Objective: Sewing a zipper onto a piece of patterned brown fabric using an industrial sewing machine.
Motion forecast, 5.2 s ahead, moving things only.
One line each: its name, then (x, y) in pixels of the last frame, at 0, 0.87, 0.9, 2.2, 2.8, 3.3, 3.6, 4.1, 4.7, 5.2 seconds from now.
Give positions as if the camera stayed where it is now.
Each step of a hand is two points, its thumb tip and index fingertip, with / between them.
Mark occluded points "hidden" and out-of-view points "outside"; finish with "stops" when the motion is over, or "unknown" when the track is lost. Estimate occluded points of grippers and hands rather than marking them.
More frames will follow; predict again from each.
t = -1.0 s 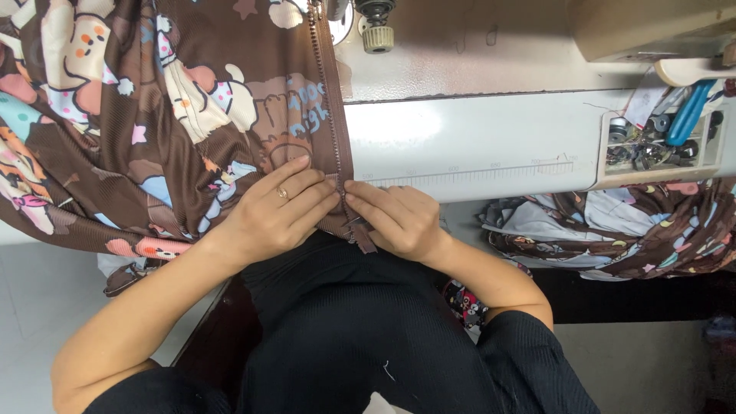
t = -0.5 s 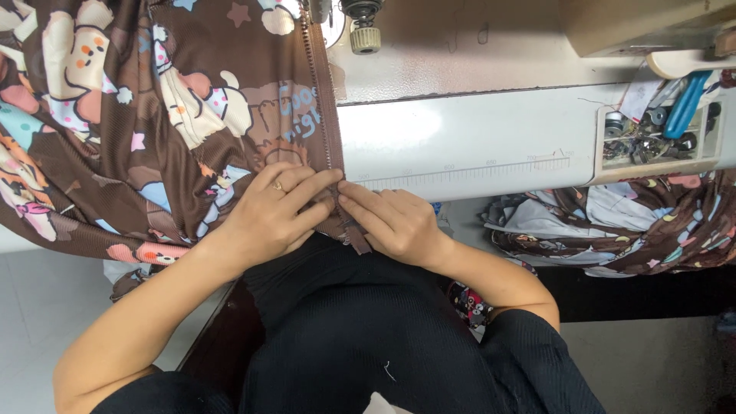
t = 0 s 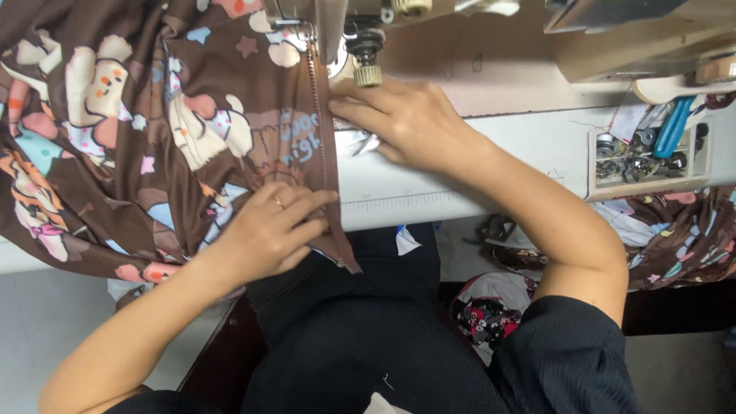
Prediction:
brown cartoon-print fabric with zipper: (173, 143) (146, 72) (143, 65) (147, 32) (141, 26) (142, 28) (141, 28) (139, 29) (145, 39) (147, 39)
small metal thread snips: (363, 144) (363, 122) (364, 120) (378, 150) (372, 135) (370, 143) (370, 140) (367, 125) (373, 133) (371, 135)
left hand: (314, 232)/(319, 226) (308, 146)/(319, 143) (306, 141)/(318, 138) (313, 112)/(326, 114) (311, 105)/(321, 93) (314, 113)/(323, 93) (315, 114)/(319, 90) (317, 104)/(314, 77) (320, 123)/(317, 121) (320, 127)/(317, 130)
right hand: (361, 120)/(337, 111) (356, 114)/(328, 79) (356, 112)/(329, 78) (361, 131)/(340, 115) (344, 118)/(325, 100) (339, 132)/(326, 108) (340, 130)/(327, 107) (338, 122)/(320, 88) (355, 123)/(336, 109) (353, 121)/(335, 105)

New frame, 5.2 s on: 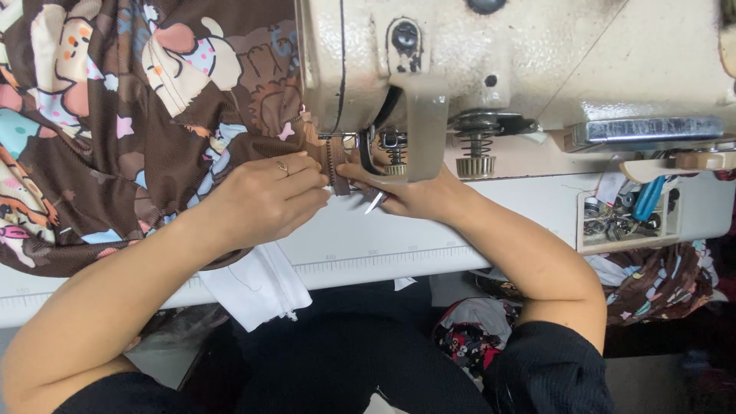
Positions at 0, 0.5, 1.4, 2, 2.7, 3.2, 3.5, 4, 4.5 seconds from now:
brown cartoon-print fabric with zipper: (153, 110) (149, 103) (147, 97) (141, 96) (132, 81) (137, 79) (132, 78) (135, 80) (118, 95)
small metal thread snips: (376, 201) (374, 196) (377, 198) (374, 201) (374, 193) (373, 185) (373, 183) (374, 175) hidden
left hand: (326, 193)/(322, 195) (325, 173)/(315, 178) (320, 168)/(314, 168) (321, 158)/(322, 150) (308, 132)/(312, 135) (311, 138)/(311, 140) (310, 134)/(312, 137) (299, 108)/(301, 115) (307, 109)/(309, 86)
right hand: (358, 187)/(340, 171) (356, 177)/(338, 151) (360, 177)/(340, 152) (402, 162)/(390, 146) (392, 175)/(384, 161) (366, 169)/(361, 151) (366, 167)/(365, 148) (359, 160)/(361, 141) (411, 141)/(411, 132)

